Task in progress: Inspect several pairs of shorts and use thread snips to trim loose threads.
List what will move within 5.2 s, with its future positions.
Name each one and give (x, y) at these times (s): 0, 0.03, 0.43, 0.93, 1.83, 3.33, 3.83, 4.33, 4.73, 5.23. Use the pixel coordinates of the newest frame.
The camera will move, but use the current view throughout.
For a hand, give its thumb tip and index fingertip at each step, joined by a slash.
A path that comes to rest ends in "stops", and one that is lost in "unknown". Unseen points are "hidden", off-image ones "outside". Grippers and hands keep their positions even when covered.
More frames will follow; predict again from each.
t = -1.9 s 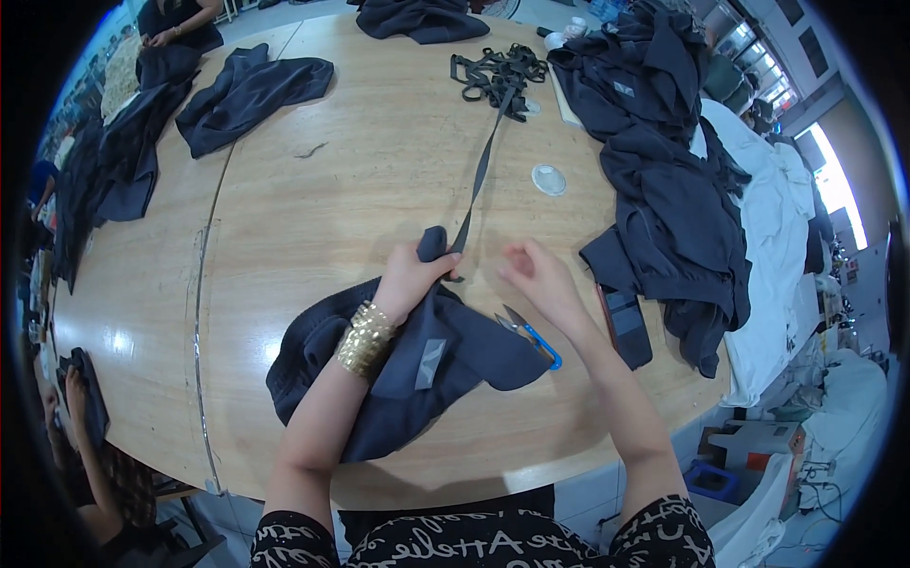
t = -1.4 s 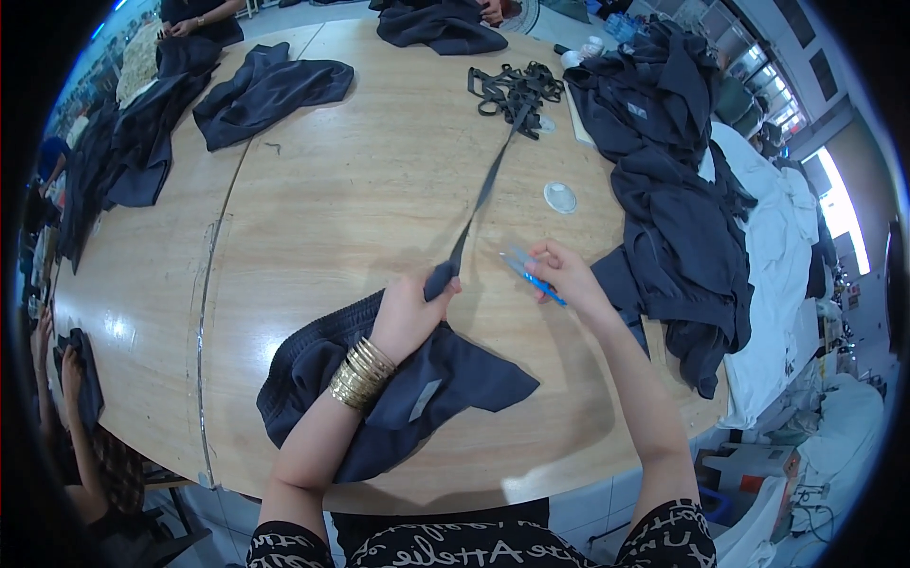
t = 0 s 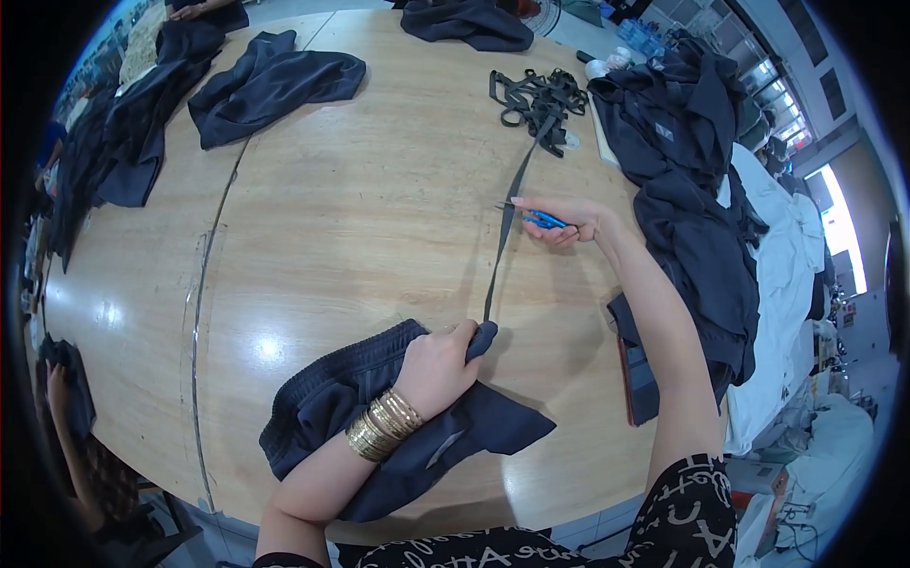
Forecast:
dark gray shorts: (391, 423) (392, 423) (392, 422) (393, 418) (399, 412) (417, 465) (411, 444) (429, 466) (439, 475) (447, 477)
blue thread snips: (537, 217) (537, 219) (533, 221) (531, 125) hidden (581, 221) stops
short dark ribbon strip: (493, 277) (491, 277) (492, 275) (448, 285) (436, 276) hidden hidden hidden hidden hidden
tangled bundle of dark ribbon: (539, 99) (539, 99) (539, 99) (541, 95) (579, 120) stops
left hand: (479, 349)/(467, 341) (479, 350)/(467, 342) (480, 351)/(469, 343) (482, 358)/(473, 343) (462, 329)/(458, 329) (474, 411)/(486, 403) (497, 408)/(495, 388) (522, 465)/(523, 436) (503, 431)/(501, 419) (537, 472)/(531, 470)
right hand: (514, 196)/(542, 229) (513, 199)/(541, 232) (508, 206)/(538, 237) (526, 129)/(522, 115) (529, 232)/(534, 199) (473, 405)/(470, 394) (513, 437)/(523, 411) (541, 461)/(547, 454) (546, 467)/(557, 461) (539, 477)/(545, 482)

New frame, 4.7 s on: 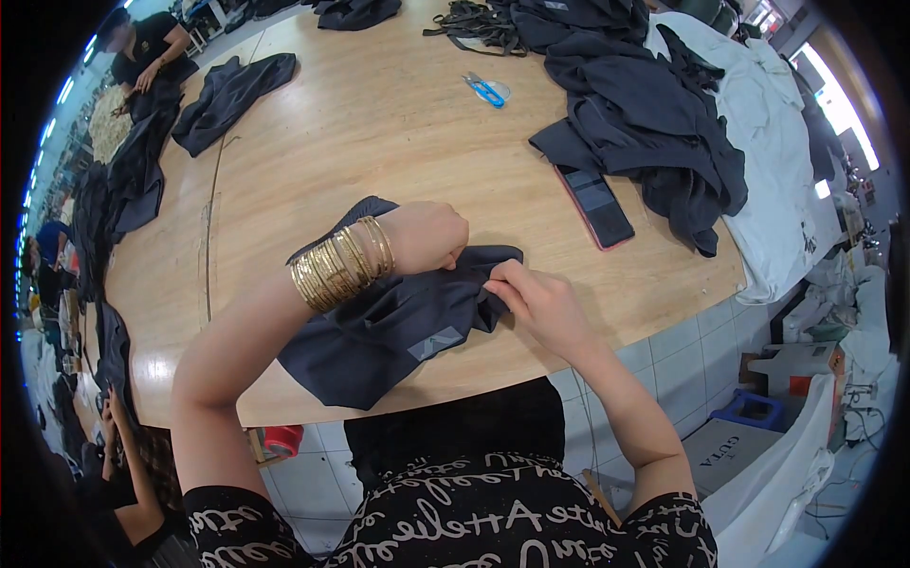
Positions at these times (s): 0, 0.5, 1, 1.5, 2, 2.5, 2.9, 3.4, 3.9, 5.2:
dark gray shorts: (391, 312) (383, 293) (367, 291) (395, 295) (397, 290) (397, 289) (382, 292) (381, 297) (353, 300) (378, 290)
short dark ribbon strip: hidden hidden (427, 287) (440, 333) (430, 319) (437, 302) (414, 300) (421, 311) (429, 322) (446, 316)
left hand: (446, 263)/(447, 256) (473, 282)/(477, 290) (449, 299)/(460, 305) (433, 338)/(428, 340) (421, 314)/(429, 324) (424, 306)/(428, 313) (382, 311)/(387, 319) (426, 333)/(432, 336) (421, 320)/(422, 328) (407, 330)/(400, 330)
right hand: (491, 285)/(504, 278) (476, 285)/(492, 298) (467, 296)/(450, 276) (450, 333)/(456, 325) (442, 319)/(447, 303) (454, 285)/(454, 304) (489, 269)/(485, 281) (434, 254)/(425, 276) (444, 322)/(443, 311) (510, 300)/(520, 292)

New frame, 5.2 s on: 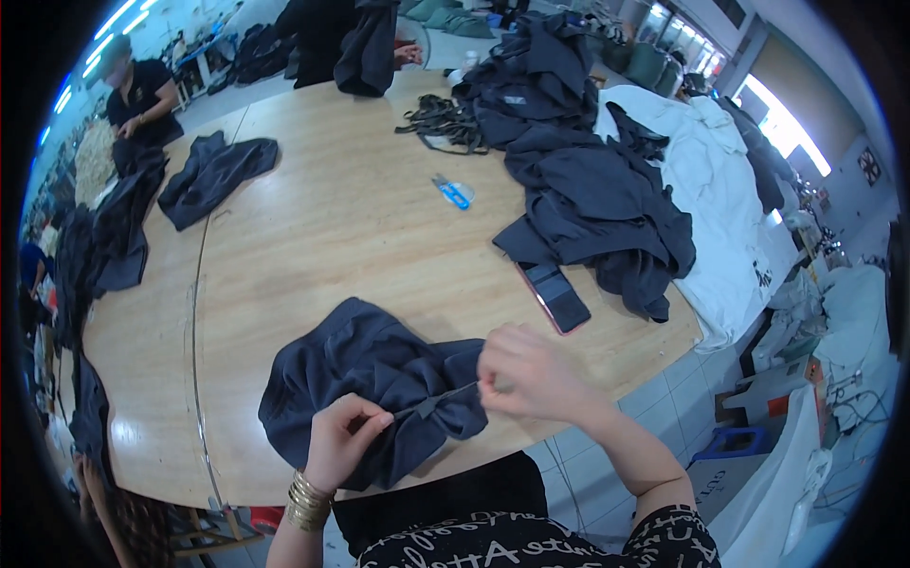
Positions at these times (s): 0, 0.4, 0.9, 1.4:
dark gray shorts: (370, 386) (370, 387) (612, 263) (619, 137)
left hand: (393, 419)/(387, 419) (412, 550)/(465, 518) outside outside/(629, 512)
right hand: (483, 388)/(492, 382) (420, 416)/(417, 387) (634, 154)/(616, 152) (668, 88)/(666, 83)

